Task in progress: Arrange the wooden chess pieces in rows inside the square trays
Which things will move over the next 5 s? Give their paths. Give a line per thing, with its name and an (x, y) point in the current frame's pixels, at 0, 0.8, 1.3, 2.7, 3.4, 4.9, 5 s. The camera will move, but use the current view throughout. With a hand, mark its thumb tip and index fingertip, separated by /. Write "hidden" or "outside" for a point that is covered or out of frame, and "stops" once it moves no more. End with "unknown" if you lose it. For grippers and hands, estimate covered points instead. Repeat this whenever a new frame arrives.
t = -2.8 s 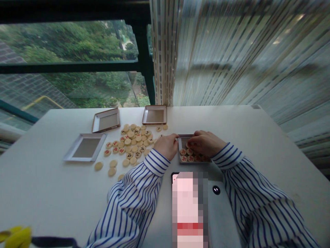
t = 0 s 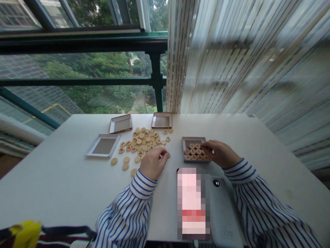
left hand: (166, 154)/(167, 155) (151, 158)/(151, 158) (138, 159)/(139, 157) (122, 147)/(123, 143) (123, 144)/(124, 141) (124, 142)/(123, 136) (124, 141)/(123, 136)
right hand: (204, 149)/(200, 148) (193, 148)/(189, 148) (183, 146)/(180, 145) (151, 151)/(151, 152) (139, 149)/(140, 148) stops

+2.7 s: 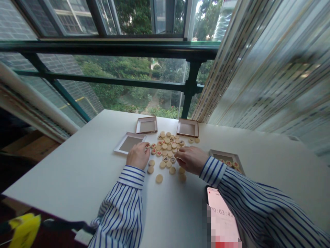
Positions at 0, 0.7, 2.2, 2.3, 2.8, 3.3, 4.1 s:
round wooden chess piece with red character: hidden hidden (149, 144) (149, 144) (152, 145) (163, 149) (178, 153)
left hand: (149, 149)/(149, 145) (149, 146)/(150, 143) (151, 144)/(150, 138) (151, 144)/(151, 138) (154, 145)/(152, 138) (165, 151)/(164, 142) (180, 155)/(180, 145)
right hand: (180, 159)/(178, 160) (166, 154)/(165, 153) (166, 154)/(164, 153) (166, 154)/(165, 153) (171, 152)/(168, 152) (179, 153)/(177, 153) (193, 155)/(189, 154)

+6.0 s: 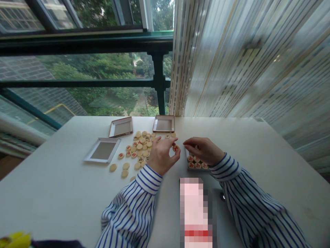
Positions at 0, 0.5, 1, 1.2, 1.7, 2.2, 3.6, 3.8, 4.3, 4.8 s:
round wooden chess piece with red character: (175, 148) (182, 146) (185, 145) (186, 144) (188, 146) (187, 144) (191, 150) (191, 151) stops
left hand: (179, 150)/(178, 139) (185, 149)/(185, 138) (188, 149)/(187, 139) (188, 148)/(184, 139) (187, 144)/(187, 145) (186, 143)/(185, 143) (185, 151)/(188, 149) stops
right hand: (186, 147)/(183, 147) (186, 145)/(184, 147) (187, 146)/(185, 146) (188, 144)/(186, 145) (188, 145)/(185, 146) (188, 147)/(184, 143) (192, 150)/(191, 148) (191, 151)/(189, 149) stops

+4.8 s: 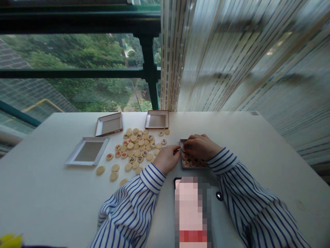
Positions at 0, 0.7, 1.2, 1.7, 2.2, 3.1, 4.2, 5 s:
left hand: (180, 152)/(183, 148) (180, 152)/(183, 148) (181, 152)/(184, 150) (181, 152)/(183, 149) (180, 152)/(184, 149) (179, 149)/(180, 150) (152, 148)/(154, 147) (121, 145)/(122, 144)
right hand: (185, 150)/(185, 148) (187, 151)/(185, 148) (187, 151)/(186, 149) (187, 151)/(185, 149) (192, 146)/(188, 143) (191, 144)/(188, 144) (182, 145)/(179, 145) (162, 147)/(160, 147)

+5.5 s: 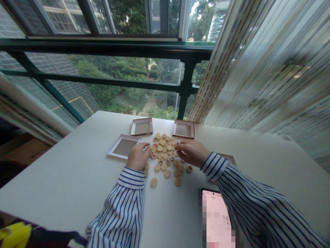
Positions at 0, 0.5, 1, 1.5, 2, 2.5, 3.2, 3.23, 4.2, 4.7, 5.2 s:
round wooden chess piece with red character: hidden hidden (148, 147) (147, 147) (148, 146) (149, 145) (154, 146) (155, 146) (175, 149) (184, 153) (193, 154)
left hand: (150, 148)/(150, 144) (149, 148)/(149, 144) (150, 148)/(150, 145) (150, 148)/(150, 143) (150, 145)/(150, 143) (149, 142)/(148, 141) (154, 144)/(152, 142) (154, 144)/(153, 142) (174, 149)/(173, 146) (185, 151)/(183, 148) (193, 154)/(191, 150)
right hand: (179, 152)/(177, 151) (169, 152)/(167, 152) (164, 151)/(162, 152) (163, 151)/(162, 152) (164, 151)/(163, 152) (167, 151)/(165, 151) (170, 152)/(169, 152) (170, 152)/(169, 152) (182, 153)/(178, 152) (189, 155)/(185, 153) (198, 157)/(193, 155)

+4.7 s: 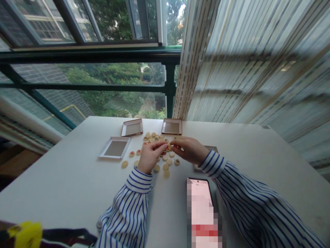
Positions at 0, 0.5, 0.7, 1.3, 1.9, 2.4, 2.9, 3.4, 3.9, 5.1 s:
round wooden chess piece with red character: (169, 147) (177, 147) (180, 148) (188, 146) (195, 144) (198, 143) (198, 142) (196, 142) (197, 142) (196, 149)
left hand: (168, 145)/(168, 143) (175, 147)/(176, 144) (178, 147)/(178, 144) (186, 145)/(186, 144) (194, 143)/(193, 143) (199, 142)/(197, 141) (199, 141)/(198, 140) (197, 140)/(196, 140) (193, 142)/(192, 141) (192, 149)/(192, 150)
right hand: (172, 149)/(170, 147) (180, 149)/(177, 148) (183, 149)/(180, 148) (190, 151)/(186, 145) (198, 149)/(194, 144) (200, 148)/(197, 143) (200, 146)/(197, 142) (199, 145)/(195, 142) (200, 145)/(197, 143) (199, 149)/(199, 149)

